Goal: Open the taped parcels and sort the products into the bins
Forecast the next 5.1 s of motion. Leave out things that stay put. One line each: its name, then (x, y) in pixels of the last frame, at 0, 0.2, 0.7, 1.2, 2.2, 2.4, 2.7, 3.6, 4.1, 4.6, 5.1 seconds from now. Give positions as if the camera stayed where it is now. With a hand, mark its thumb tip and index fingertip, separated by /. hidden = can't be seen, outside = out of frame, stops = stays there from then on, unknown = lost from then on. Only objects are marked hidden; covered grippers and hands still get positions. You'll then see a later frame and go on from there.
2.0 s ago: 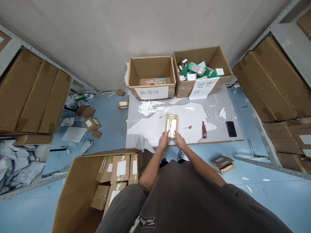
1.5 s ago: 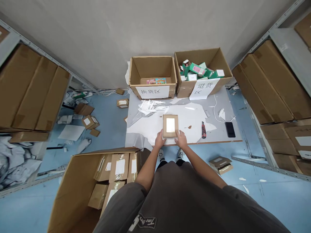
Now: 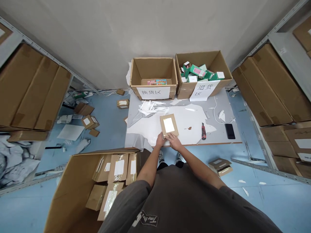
red and black utility knife: (204, 131) (204, 131) (204, 131) (204, 131) (204, 127) (196, 122) (166, 118) (172, 135) (178, 137) (187, 139) (188, 136)
left hand: (168, 137)/(163, 129) (168, 139)/(164, 128) (169, 135)/(163, 127) (167, 137)/(165, 129) (172, 135)/(167, 129) (166, 130)/(162, 125) (161, 125)/(156, 117) (161, 125)/(157, 118) (165, 133)/(171, 130) (167, 135)/(169, 129) (171, 137)/(175, 131)
right hand: (171, 142)/(166, 136) (175, 138)/(175, 130) (171, 140)/(166, 133) (174, 138)/(170, 130) (201, 131)/(202, 128) (195, 127)/(196, 123) (169, 121)/(168, 116) (175, 138)/(173, 133) (181, 141)/(177, 135) (188, 143)/(183, 137) (188, 138)/(186, 132)

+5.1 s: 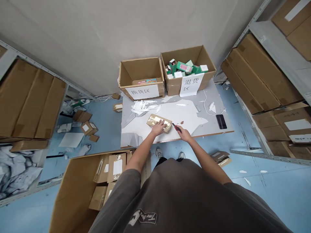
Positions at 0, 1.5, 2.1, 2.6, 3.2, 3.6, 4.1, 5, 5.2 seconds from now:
red and black utility knife: (177, 128) (174, 131) (178, 128) (174, 125) (175, 121) (179, 121) (176, 121) (175, 128) (175, 130)
left hand: (163, 133)/(166, 126) (165, 132)/(166, 123) (164, 126)/(165, 121) (164, 125)/(165, 120) (164, 127)/(165, 120) (162, 133)/(163, 122) (162, 125)/(155, 119) (163, 134)/(163, 126) (165, 134)/(163, 126)
right hand: (179, 131)/(176, 125) (174, 132)/(173, 131) (177, 128)/(176, 127) (176, 127)/(175, 125) (177, 124)/(175, 122) (180, 123)/(179, 121) (177, 119)/(176, 121) (174, 128)/(174, 129) (174, 130)/(174, 130)

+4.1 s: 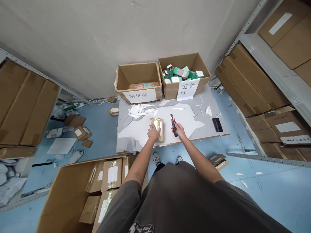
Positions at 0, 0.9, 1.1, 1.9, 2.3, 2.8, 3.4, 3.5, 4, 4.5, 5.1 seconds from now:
red and black utility knife: (174, 126) (173, 132) (173, 134) (172, 132) (173, 136) (174, 136) (172, 135) (172, 134) (172, 134) (174, 137) (175, 135)
left hand: (160, 129)/(153, 124) (162, 138)/(161, 130) (163, 138)/(161, 130) (163, 138)/(160, 130) (162, 138)/(160, 130) (163, 138)/(160, 130) (162, 138)/(160, 130) (162, 138)/(160, 130) (163, 139)/(160, 131) (163, 137)/(160, 131) (160, 132)/(162, 127)
right hand: (175, 123)/(174, 125) (172, 132)/(172, 133) (172, 134)/(172, 134) (172, 133)/(173, 135) (171, 135)/(172, 137) (171, 135)/(172, 137) (171, 135)/(172, 137) (171, 135)/(172, 136) (171, 135)/(172, 136) (173, 137)/(174, 139) (175, 135)/(174, 135)

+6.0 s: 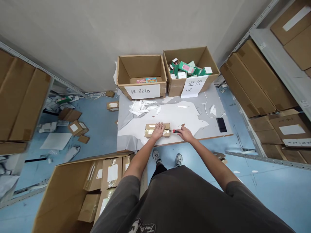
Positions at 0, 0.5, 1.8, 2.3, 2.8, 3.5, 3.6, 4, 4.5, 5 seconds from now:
small taped cardboard parcel: (157, 130) (157, 130) (160, 132) (159, 131) (157, 126) (153, 127) (152, 128) (151, 127) (153, 129) (153, 131)
red and black utility knife: (176, 131) (176, 130) (184, 128) (183, 129) (183, 129) (183, 129) (183, 129) (183, 128) (179, 125) (152, 122)
left hand: (161, 130)/(164, 126) (161, 131)/(165, 126) (159, 135)/(153, 127) (161, 140)/(153, 130) (152, 133)/(154, 129) (149, 134)/(150, 134) (148, 134)/(148, 134) (153, 137)/(148, 128) (155, 137)/(150, 131) (152, 137)/(147, 123)
right hand: (176, 133)/(175, 131) (176, 131)/(175, 130) (183, 125)/(184, 127) unknown

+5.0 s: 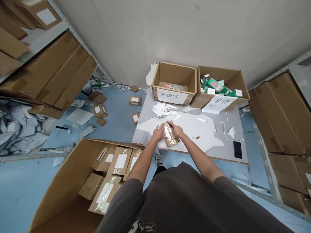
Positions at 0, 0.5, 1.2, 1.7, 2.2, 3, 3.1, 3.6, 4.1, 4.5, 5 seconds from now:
red and black utility knife: (171, 125) (170, 130) (178, 142) (185, 147) (187, 146) (183, 146) (180, 146) (184, 143) (182, 140) (185, 141) (185, 140)
left hand: (168, 139)/(166, 125) (171, 138)/(166, 125) (171, 138)/(164, 125) (172, 140)/(174, 132) (175, 145)/(176, 138) (174, 144)/(176, 138) (174, 145)/(176, 138) (174, 138)/(178, 133) stops
right hand: (172, 128)/(171, 123) (171, 136)/(171, 129) (181, 150)/(178, 142) (188, 151)/(187, 144) (188, 146)/(189, 146) (183, 145)/(183, 148) (182, 148)/(182, 150) (189, 145)/(187, 147) (185, 144)/(185, 141) stops

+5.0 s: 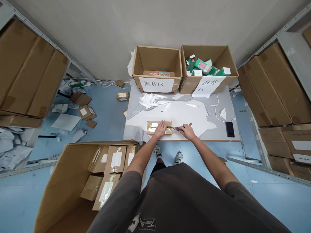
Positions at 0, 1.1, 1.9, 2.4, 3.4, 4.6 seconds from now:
small taped cardboard parcel: (159, 128) (164, 125) stops
red and black utility knife: (178, 129) (181, 128) (187, 130) (182, 128) (184, 131) (181, 128)
left hand: (164, 128)/(167, 124) (168, 130)/(159, 122) (168, 137)/(169, 128) (172, 133)/(170, 125) (171, 134)/(170, 126) (168, 126)/(171, 120)
right hand: (179, 130)/(178, 128) (181, 125)/(181, 127) (186, 129)/(186, 130) (182, 130)/(181, 129) (181, 132)/(183, 132) (182, 130)/(180, 128)

